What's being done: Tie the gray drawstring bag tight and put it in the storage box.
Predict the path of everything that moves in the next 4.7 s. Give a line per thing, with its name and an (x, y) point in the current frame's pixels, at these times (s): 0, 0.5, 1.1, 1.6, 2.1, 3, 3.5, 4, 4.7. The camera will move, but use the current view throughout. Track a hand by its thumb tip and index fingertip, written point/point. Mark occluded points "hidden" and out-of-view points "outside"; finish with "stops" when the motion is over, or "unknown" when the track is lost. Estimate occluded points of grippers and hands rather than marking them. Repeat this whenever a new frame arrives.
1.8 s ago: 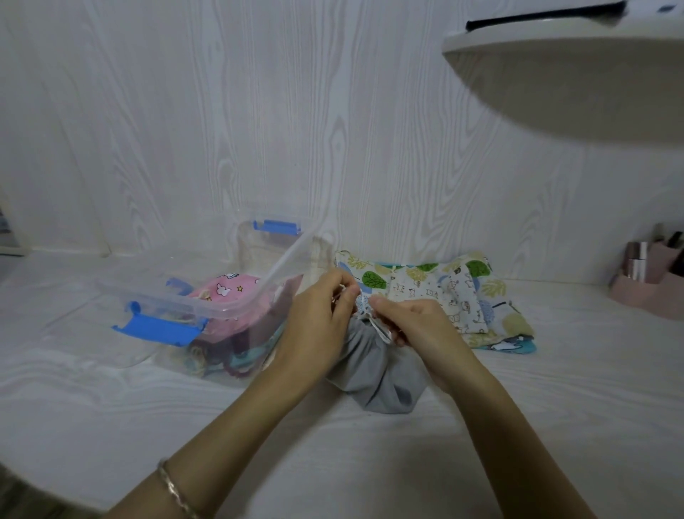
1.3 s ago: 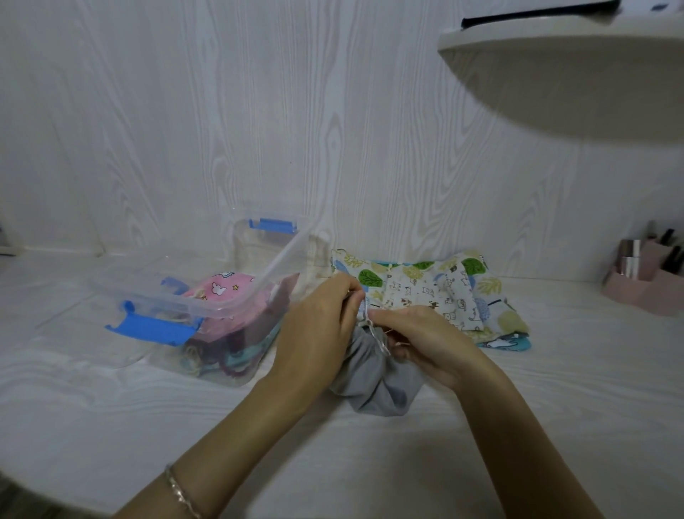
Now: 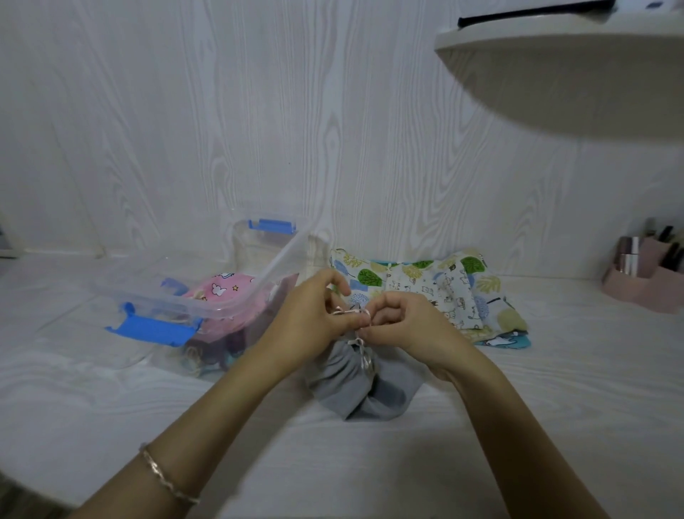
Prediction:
gray drawstring bag: (363, 380) (359, 381) (355, 380) (359, 380) (360, 383) (354, 382) (362, 374) (368, 374) (369, 232)
left hand: (368, 321)/(353, 302) (362, 310)/(353, 313) (360, 309)/(352, 326) (362, 319)/(356, 326) (361, 326)/(356, 331) (348, 316)/(351, 335) (331, 311)/(338, 323) (347, 313)/(340, 316) (331, 219)/(367, 292)
right hand: (357, 340)/(362, 324) (360, 320)/(352, 312) (361, 317)/(354, 288) (356, 320)/(349, 326) (357, 330)/(362, 340) (349, 323)/(349, 314) (385, 331)/(385, 336) (395, 328)/(396, 335) (382, 177)/(377, 170)

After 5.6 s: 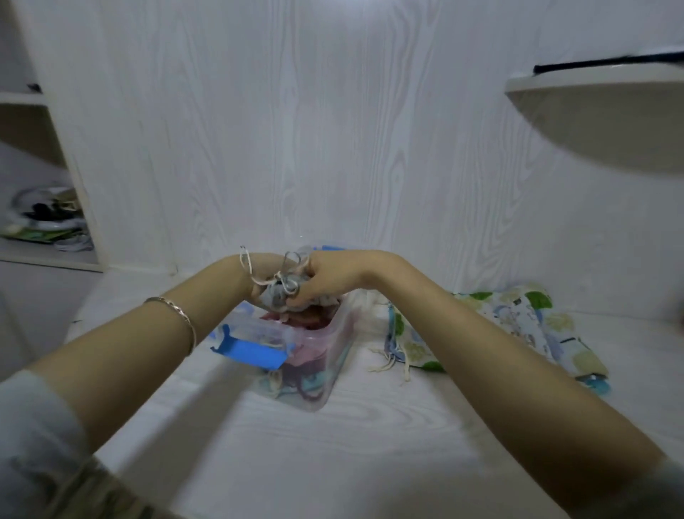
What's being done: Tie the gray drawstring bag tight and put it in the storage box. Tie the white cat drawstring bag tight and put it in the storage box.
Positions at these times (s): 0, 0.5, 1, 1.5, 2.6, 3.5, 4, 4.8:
gray drawstring bag: (280, 293) (280, 328) (294, 336) (310, 315) stops
white cat-print drawstring bag: (511, 318) (511, 318) (511, 318) (511, 318) (482, 320) (439, 346) (451, 357) (432, 370)
left hand: (314, 298)/(309, 297) (299, 331)/(298, 338) (277, 349)/(282, 339) (388, 256)/(383, 257) (419, 283)/(441, 310) (394, 252)/(417, 275) (423, 227)/(447, 254) (441, 260)/(438, 305)
right hand: (285, 305)/(294, 304) (303, 329)/(298, 313) (318, 321)/(302, 312) (415, 245)/(399, 246) (494, 307)/(489, 309) (489, 316)/(491, 333) (480, 268)/(484, 275) (431, 294)/(421, 311)

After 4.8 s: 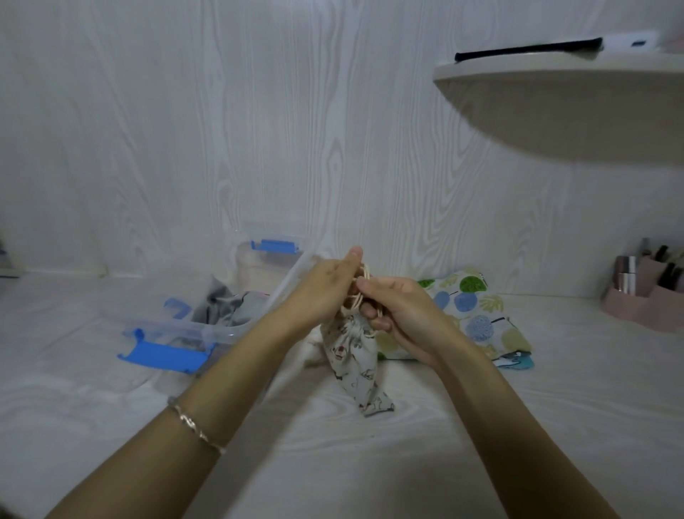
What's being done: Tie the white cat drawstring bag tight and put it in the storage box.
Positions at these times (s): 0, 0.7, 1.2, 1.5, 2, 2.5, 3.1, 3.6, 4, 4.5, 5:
white cat-print drawstring bag: (355, 358) (366, 359) (380, 358) (376, 363) (375, 363) (374, 363) (370, 396) (374, 393) (373, 390) (373, 403) (374, 400)
left hand: (365, 247)/(368, 294) (366, 297)/(373, 311) (367, 306)/(360, 327) (372, 304)/(369, 320) (360, 299)/(366, 316) (331, 292)/(332, 302) (375, 305)/(367, 297) (375, 334)/(384, 323) (358, 333)/(358, 345) (377, 340)/(378, 344) (368, 334)/(368, 349)
right hand: (356, 282)/(345, 300) (368, 300)/(384, 286) (372, 309)/(366, 317) (366, 319)/(362, 310) (403, 274)/(382, 292) (418, 274)/(419, 302) (357, 327)/(358, 353) (375, 312)/(362, 331) (379, 321)/(381, 341) (370, 335)/(383, 330) (370, 341)/(361, 333)

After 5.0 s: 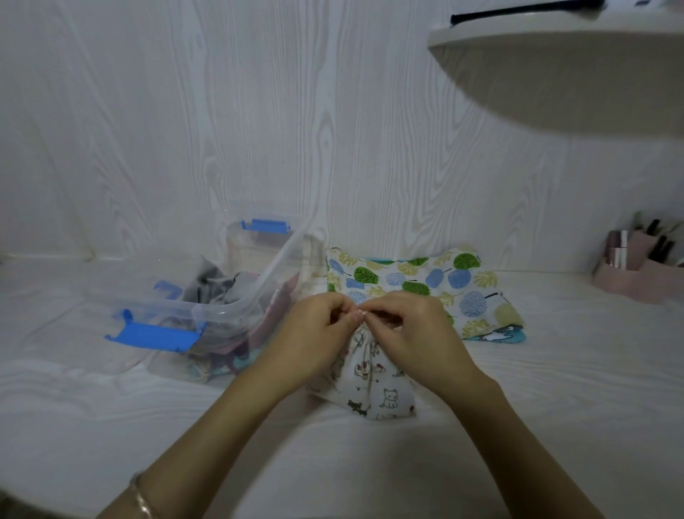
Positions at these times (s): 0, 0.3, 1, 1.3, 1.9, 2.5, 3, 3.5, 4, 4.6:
white cat-print drawstring bag: (368, 375) (366, 376) (364, 373) (363, 372) (367, 372) (365, 380) (362, 388) (363, 390) (364, 394) (367, 385)
left hand: (362, 311)/(362, 326) (369, 311)/(363, 322) (359, 310)/(356, 326) (364, 309)/(363, 319) (351, 304)/(350, 308) (358, 315)/(363, 302) (359, 331)/(354, 316) (361, 342)/(356, 325) (363, 337)/(360, 319) (360, 325)/(366, 318)
right hand: (363, 317)/(354, 309) (367, 319)/(364, 322) (359, 313)/(369, 310) (363, 309)/(361, 315) (368, 306)/(368, 349) (356, 327)/(350, 335) (351, 334)/(356, 345) (371, 337)/(359, 327) (368, 341)/(355, 334) (359, 328)/(357, 340)

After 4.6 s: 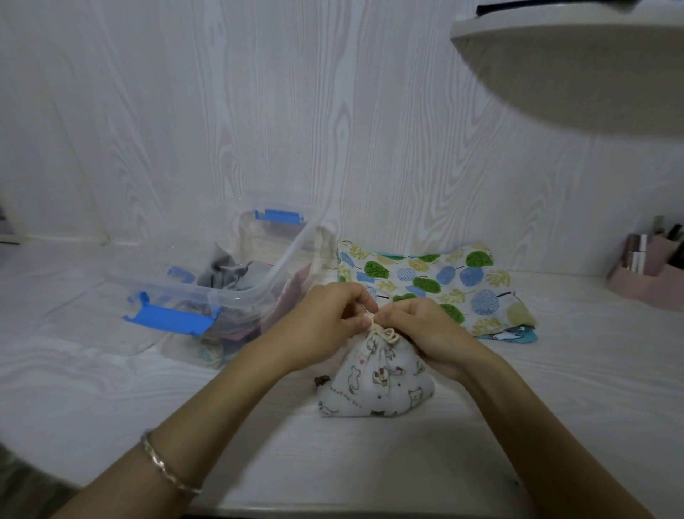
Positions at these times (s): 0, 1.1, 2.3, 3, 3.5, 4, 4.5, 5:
white cat-print drawstring bag: (377, 377) (376, 372) (381, 376) (412, 300) (265, 146) (207, 271) (212, 290) (242, 269)
left hand: (372, 317)/(378, 311) (368, 302)/(372, 319) (364, 320)/(363, 326) (335, 243)/(392, 322) (279, 133)/(301, 151) (222, 264)/(229, 270) (209, 307)/(230, 298) (281, 247)/(279, 228)
right hand: (371, 321)/(368, 333) (367, 312)/(367, 308) (385, 329)/(371, 309) (379, 246)/(387, 223) (273, 173)/(281, 142) (204, 289)/(209, 285) (239, 297)/(245, 281) (263, 220)/(259, 182)

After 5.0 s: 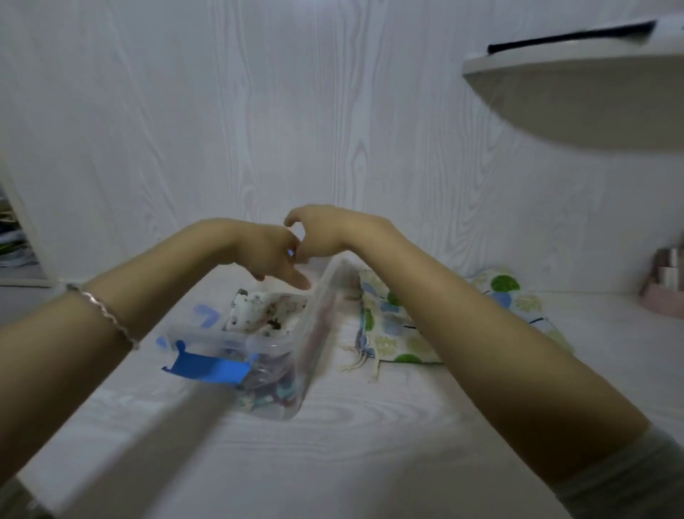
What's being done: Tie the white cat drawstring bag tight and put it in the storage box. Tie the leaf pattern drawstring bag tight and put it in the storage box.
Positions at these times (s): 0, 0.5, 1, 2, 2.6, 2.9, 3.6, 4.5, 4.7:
leaf-pattern drawstring bag: (422, 326) (503, 327) (518, 332) (614, 247) (585, 388) (527, 404) (515, 424) (551, 475) (545, 470)
left hand: (313, 286)/(307, 265) (383, 343)/(371, 335) (394, 309)/(391, 295) (482, 216)/(464, 212) (386, 208)/(348, 244) (372, 214)/(319, 252) (295, 190)/(299, 217) (431, 256)/(418, 275) (404, 262)/(401, 286)
right hand: (293, 260)/(286, 222) (395, 358)/(405, 349) (385, 333)/(384, 339) (605, 99)/(583, 114) (540, 199)/(520, 236) (524, 250)/(505, 273) (504, 256)/(499, 270) (409, 251)/(404, 280) (421, 257)/(424, 261)

